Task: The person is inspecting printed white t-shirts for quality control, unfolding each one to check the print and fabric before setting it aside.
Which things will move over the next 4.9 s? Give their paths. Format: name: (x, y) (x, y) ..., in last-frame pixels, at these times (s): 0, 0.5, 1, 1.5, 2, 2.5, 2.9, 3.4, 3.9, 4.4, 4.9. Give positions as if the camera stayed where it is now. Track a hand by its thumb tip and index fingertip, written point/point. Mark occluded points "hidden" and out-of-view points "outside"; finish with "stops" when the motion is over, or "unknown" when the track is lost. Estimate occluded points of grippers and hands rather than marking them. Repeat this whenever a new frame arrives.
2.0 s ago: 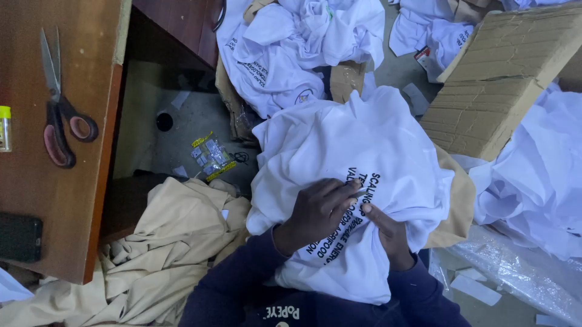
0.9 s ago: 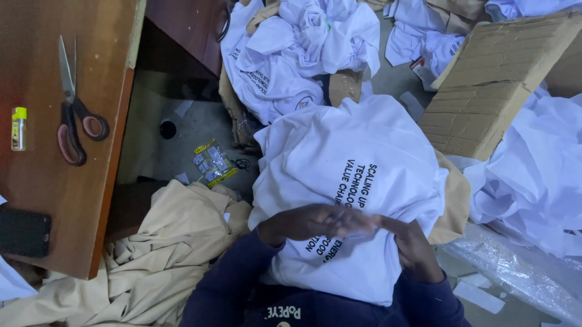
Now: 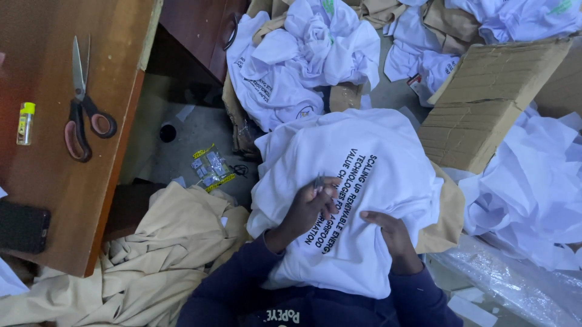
white t-shirt with black text and oval logo: (347, 186) (349, 186) (348, 187) (348, 187) (349, 183) (350, 189) (354, 193) (349, 192) (344, 190) (348, 202) (341, 199)
white t-shirt with black text and oval logo: (273, 91) (273, 91) (273, 91) (273, 91) (273, 91) (273, 91) (277, 94) (280, 98) (276, 115) stops
small thread snips: (320, 186) (345, 195) (346, 196) (348, 197) (306, 141) (284, 113) (259, 100) (233, 98) (326, 148) (338, 156) (287, 127)
left hand: (329, 189)/(337, 181) (341, 207)/(348, 191) (340, 205)/(350, 189) (343, 202)/(349, 196) (343, 197)/(351, 190) (290, 115)/(296, 108) (256, 86)/(256, 81) (259, 86)/(267, 73) (340, 151)/(345, 140) (349, 161)/(350, 158) (306, 132)/(307, 128)
right hand: (373, 221)/(360, 215) (392, 212)/(381, 214) (394, 215)/(384, 217) (397, 214)/(387, 215) (386, 219)/(379, 212) (401, 238)/(413, 227) (412, 238)/(426, 238) (367, 206)/(366, 200) (345, 229)/(341, 218) (400, 187)/(396, 180) (403, 156)/(411, 171)

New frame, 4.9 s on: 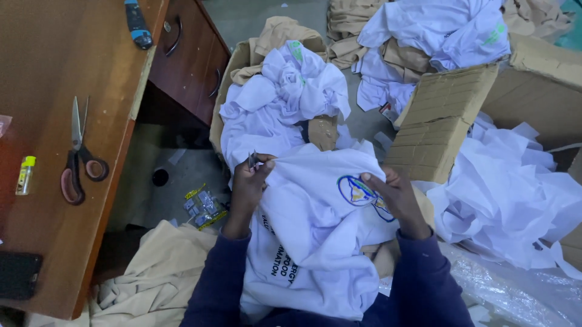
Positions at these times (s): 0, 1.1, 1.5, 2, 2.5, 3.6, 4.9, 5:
white t-shirt with black text and oval logo: (314, 223) (306, 209) (315, 216) (298, 220) (332, 219) (366, 182) stops
white t-shirt with black text and oval logo: (255, 144) (255, 144) (255, 144) (249, 149) (188, 206) (287, 220) stops
small thread snips: (254, 162) (323, 215) (276, 216) (199, 218) (91, 221) hidden (291, 264) (300, 258)
left hand: (272, 164)/(273, 160) (321, 225)/(324, 199) (248, 175)/(246, 156) (236, 167)/(240, 161) (131, 223)/(165, 187) (332, 299)/(348, 290) (305, 270)/(301, 239) (312, 276)/(304, 230)
right hand: (362, 175)/(371, 187) (352, 208)/(338, 202) (407, 175)/(426, 180) (309, 217)/(305, 203) (321, 223)/(322, 209) (365, 231)/(346, 216) (338, 248)/(333, 232) (338, 249)/(333, 231)

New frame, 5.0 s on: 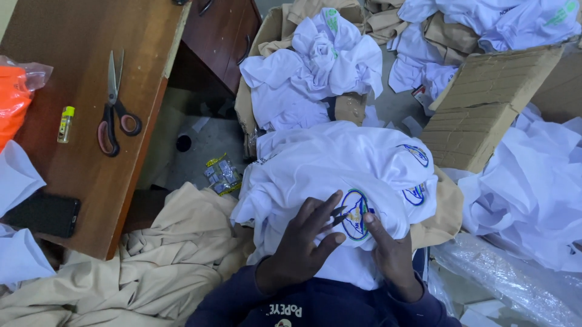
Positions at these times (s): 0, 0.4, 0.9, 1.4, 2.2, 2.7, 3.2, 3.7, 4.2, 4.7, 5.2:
small thread snips: (333, 219) (343, 219) (336, 223) (342, 219) (343, 217) (343, 218) (347, 212) (351, 210) (358, 213) stops
left hand: (343, 237)/(340, 193) (337, 229)/(341, 206) (332, 233)/(338, 210) (335, 231)/(339, 207) (333, 230)/(338, 206) (335, 230)/(340, 206) (344, 224)/(346, 198) (344, 219)/(349, 196) (354, 224)/(356, 197) stops
right hand: (368, 219)/(365, 203) (373, 231)/(370, 215) (377, 218)/(371, 206) (371, 224)/(371, 199) (367, 229)/(375, 201) (371, 225)/(374, 199) (368, 229)/(368, 208) (364, 236)/(373, 219) (385, 223)/(378, 205) (388, 221)/(377, 207) (385, 223)/(374, 208)

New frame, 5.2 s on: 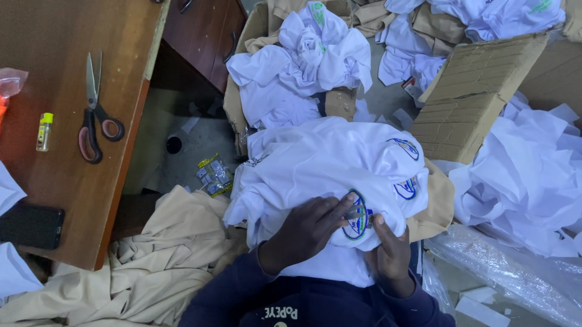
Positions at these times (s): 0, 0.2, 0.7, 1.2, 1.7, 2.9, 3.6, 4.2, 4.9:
small thread snips: (351, 213) (349, 211) (354, 208) (358, 220) (358, 222) (356, 224) (352, 221) (349, 220) (346, 218)
left hand: (346, 222)/(352, 195) (333, 218)/(350, 196) (347, 216)/(352, 194) (354, 234)/(357, 209) (354, 234)/(357, 208) (350, 234)/(354, 208) (349, 231)/(353, 207) (357, 297)/(374, 297) (339, 230)/(348, 201)
right hand: (379, 219)/(369, 205) (375, 219)/(364, 203) (384, 219)/(370, 206) (390, 212)/(376, 205) (387, 213)/(374, 207) (388, 213)/(373, 204) (386, 214)/(372, 207) (385, 206)/(368, 191) (390, 214)/(374, 202)

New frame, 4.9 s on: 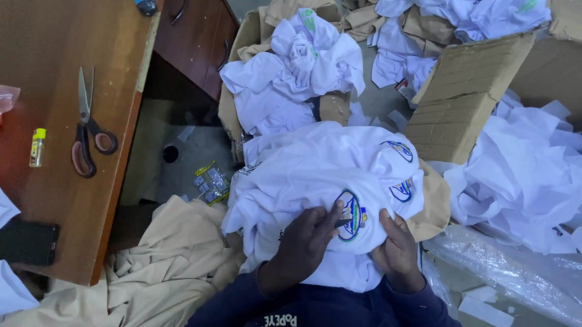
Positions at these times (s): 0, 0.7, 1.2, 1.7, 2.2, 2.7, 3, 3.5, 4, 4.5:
small thread snips: (340, 221) (329, 227) (321, 231) (331, 237) (328, 239) (332, 240) (328, 231) (331, 234) (333, 233) (337, 230)
left hand: (335, 233)/(342, 204) (309, 274)/(332, 267) (328, 244)/(325, 206) (326, 245)/(332, 235) (324, 246)/(330, 233) (327, 246)/(331, 241) (326, 242)/(331, 230) (327, 244)/(332, 226) (325, 243)/(333, 230) (324, 235)/(335, 231)
right hand: (384, 215)/(369, 204) (356, 247)/(357, 214) (364, 230)/(358, 215) (366, 230)/(360, 209) (367, 230)/(358, 209) (366, 231)/(358, 210) (365, 237)/(358, 214) (362, 239)/(356, 216) (362, 238)/(356, 223) (363, 236)/(355, 214)

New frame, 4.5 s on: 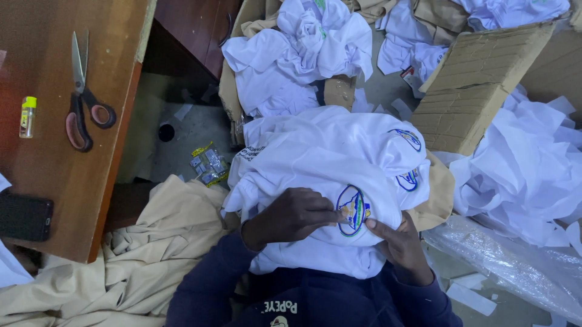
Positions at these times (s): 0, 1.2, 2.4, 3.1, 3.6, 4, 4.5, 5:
small thread snips: (344, 218) (346, 223) (353, 223) (352, 218) (351, 220) (352, 220) stops
left hand: (330, 223)/(342, 219) (337, 231)/(347, 219) (335, 224)/(352, 218) (342, 225)/(352, 213) (339, 226)/(350, 217) (342, 226)/(353, 217) (342, 226)/(352, 219) (344, 230)/(357, 217)
right hand: (368, 225)/(361, 203) (370, 228)/(364, 212) (370, 230)/(363, 215) (374, 227)/(369, 215) stops

